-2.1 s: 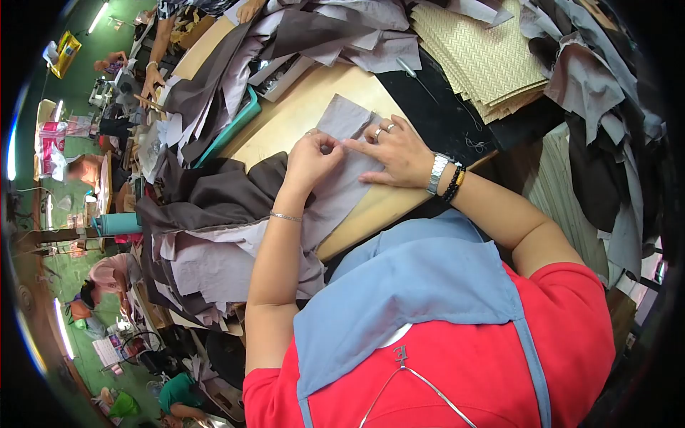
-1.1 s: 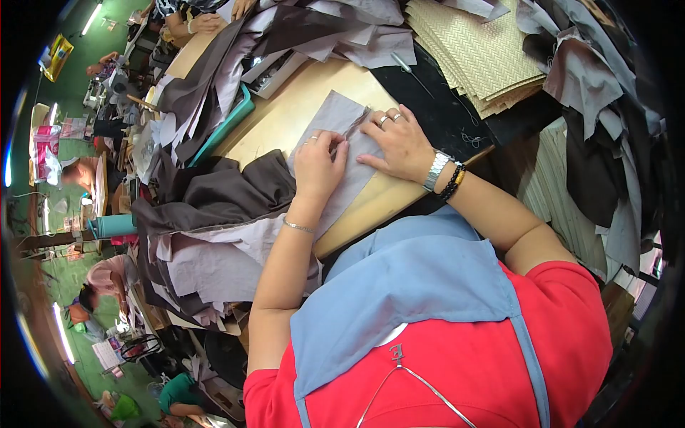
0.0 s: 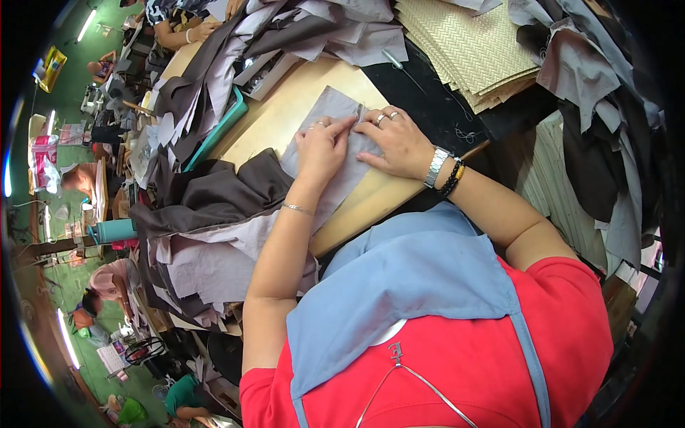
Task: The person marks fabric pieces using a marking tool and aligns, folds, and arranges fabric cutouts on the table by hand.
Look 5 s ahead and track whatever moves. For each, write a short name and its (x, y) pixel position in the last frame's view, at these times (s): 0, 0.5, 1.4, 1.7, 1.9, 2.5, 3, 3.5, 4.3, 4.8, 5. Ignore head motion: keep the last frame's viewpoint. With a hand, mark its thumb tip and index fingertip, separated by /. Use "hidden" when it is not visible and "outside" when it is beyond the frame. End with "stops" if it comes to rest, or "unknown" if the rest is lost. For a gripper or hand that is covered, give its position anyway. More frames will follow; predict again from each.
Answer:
brown and lilac sewn fabric piece: (270, 199) (269, 199) (269, 201) (267, 201) (267, 200) (269, 202) (266, 203) (259, 208) (247, 215) (238, 219) (237, 218)
left hand: (349, 132)/(352, 124) (351, 127)/(358, 115) (349, 134)/(348, 128) (346, 138)/(343, 133) (340, 145)/(336, 141) (332, 159)/(330, 153) (325, 169)/(323, 165) (316, 185)/(313, 180) (305, 200)/(300, 194) (299, 209)/(286, 195) (300, 209)/(289, 197)
right hand: (362, 155)/(359, 128) (363, 155)/(363, 132) (366, 127)/(364, 108) (364, 137)/(358, 119) (364, 137)/(357, 122) (366, 140)/(349, 132) (356, 148)/(338, 140) (351, 159)/(336, 148) (335, 179)/(311, 170) (323, 195)/(304, 188) (319, 195)/(299, 190)

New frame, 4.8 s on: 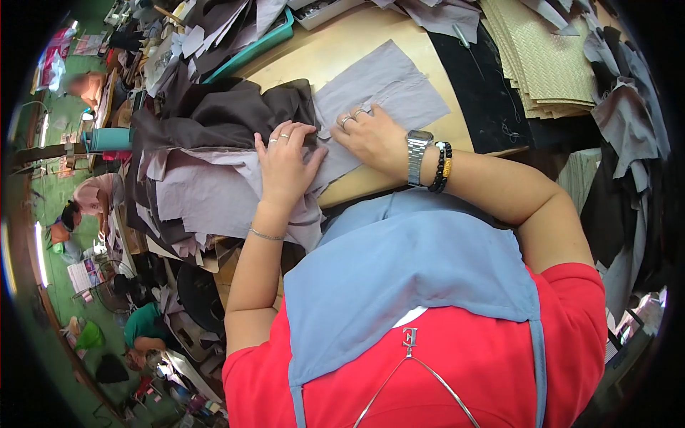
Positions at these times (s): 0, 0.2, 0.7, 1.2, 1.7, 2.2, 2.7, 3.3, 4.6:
brown and lilac sewn fabric piece: (252, 144) (251, 144) (270, 140) (290, 137) (281, 136) (281, 136) (282, 136) (293, 133) (287, 133)
left hand: (321, 151)/(312, 132) (323, 151)/(314, 135) (351, 144)/(348, 123) (378, 130)/(369, 107) (386, 89)/(372, 52) (386, 87)/(372, 51) (382, 82)/(373, 58) (382, 91)/(376, 90) (380, 87)/(383, 80)
right hand: (352, 143)/(333, 130) (349, 142)/(328, 130) (375, 129)/(363, 112) (389, 123)/(386, 96) (403, 93)/(400, 84) (395, 89)/(396, 81) (397, 86)/(394, 80) unknown

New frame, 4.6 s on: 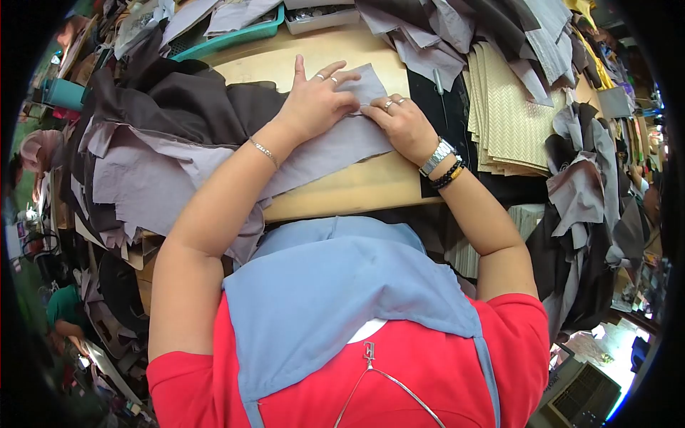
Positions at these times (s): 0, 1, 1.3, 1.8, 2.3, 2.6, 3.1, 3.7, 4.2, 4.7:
brown and lilac sewn fabric piece: (242, 137) (236, 137) (230, 137) (238, 140) (225, 147) (226, 147) (247, 144) (230, 173) (230, 183) (228, 179)
left hand: (347, 112)/(352, 106) (331, 120)/(342, 113) (328, 121)/(342, 117) (308, 135)/(320, 131) (284, 153)/(295, 145) (284, 156)/(295, 146) (333, 157)/(325, 144) (273, 149)/(300, 142) (285, 176)/(293, 159) (295, 178)/(298, 154)
right hand: (379, 120)/(368, 111) (365, 120)/(358, 112) (369, 124)/(359, 116) (371, 132)/(351, 117) (355, 141)/(336, 127) (345, 150)/(332, 132) (390, 128)/(393, 109) (342, 162)/(348, 113) unknown

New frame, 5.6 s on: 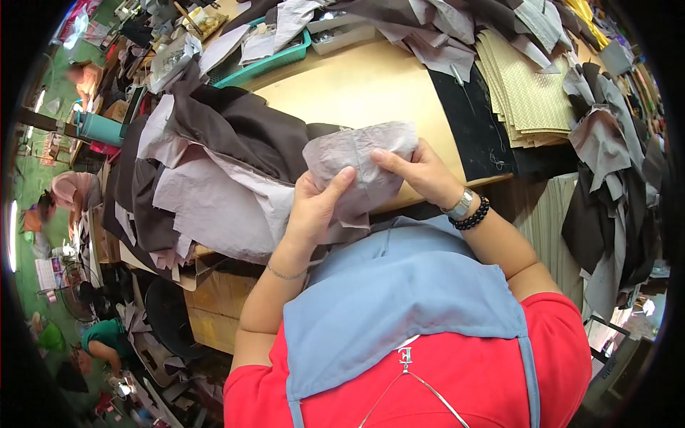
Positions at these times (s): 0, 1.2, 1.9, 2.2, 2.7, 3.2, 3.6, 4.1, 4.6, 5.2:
brown and lilac sewn fabric piece: (284, 180) (292, 181) (289, 179) (294, 179) (292, 178) (295, 181) (292, 180) (292, 180) (248, 166) (259, 168)
left hand: (349, 169)/(352, 155) (364, 180)/(357, 159) (362, 183)/(349, 153) (370, 186)/(354, 153) (367, 188)/(357, 162) (371, 184)/(366, 164) (357, 166)/(361, 157) (357, 155)/(361, 145) (298, 124)/(297, 114) (334, 154)/(315, 126)
right hand: (374, 155)/(364, 148) (378, 181)/(369, 153) (379, 185)/(368, 158) (378, 172)/(371, 157) (381, 177)/(372, 155) (383, 162)/(373, 152) (385, 163)/(373, 152) (376, 151)/(372, 151) (358, 146)/(346, 137) (347, 149)/(336, 132)

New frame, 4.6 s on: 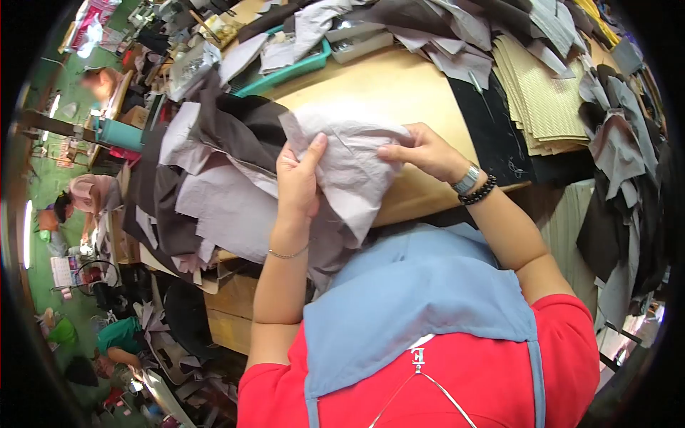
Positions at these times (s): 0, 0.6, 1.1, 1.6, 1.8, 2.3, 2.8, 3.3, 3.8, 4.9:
brown and lilac sewn fabric piece: (273, 177) (280, 180) (284, 178) (290, 179) (293, 181) (301, 182) (295, 179) (291, 177) (293, 183) hidden
left hand: (321, 136)/(320, 125) (357, 166)/(338, 138) (355, 168)/(335, 138) (370, 167)/(342, 138) (371, 171)/(343, 138) (374, 177)/(371, 164) (365, 185)/(365, 170) (354, 172)/(350, 151) (355, 166)/(362, 159) outside
right hand: (380, 157)/(369, 148) (370, 161)/(358, 143) (368, 163)/(356, 142) (366, 157)/(356, 144) (366, 151)/(358, 142) (385, 136)/(374, 119) (382, 168)/(369, 150) (380, 181)/(368, 145) (380, 199)/(367, 146) (651, 146)/(655, 153)

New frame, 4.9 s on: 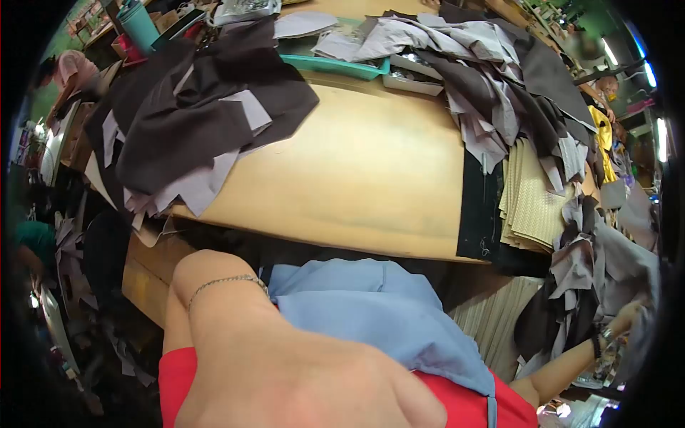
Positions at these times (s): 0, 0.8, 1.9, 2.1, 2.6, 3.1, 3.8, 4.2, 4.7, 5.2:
brown and lilac sewn fabric piece: (626, 273) (601, 270) stops
brown and lilac sewn fabric piece: (209, 112) (209, 112) (207, 103) (224, 85) (392, 140) (324, 140) (323, 167) (445, 228) (445, 218) (465, 236)
awl marking tool with pale green handle: (485, 173) (485, 173) (482, 165) (487, 171) (502, 205) (485, 193) (446, 181) (544, 150) (580, 154) (569, 152)
right hand: (603, 271)/(605, 277) (569, 313)/(581, 324) (478, 170)/(482, 171) (484, 174)/(488, 176) (495, 188)/(498, 179) (471, 184)/(478, 175) (442, 184)/(442, 180) (540, 128)/(550, 137) (574, 140)/(584, 148) (557, 135)/(571, 150)

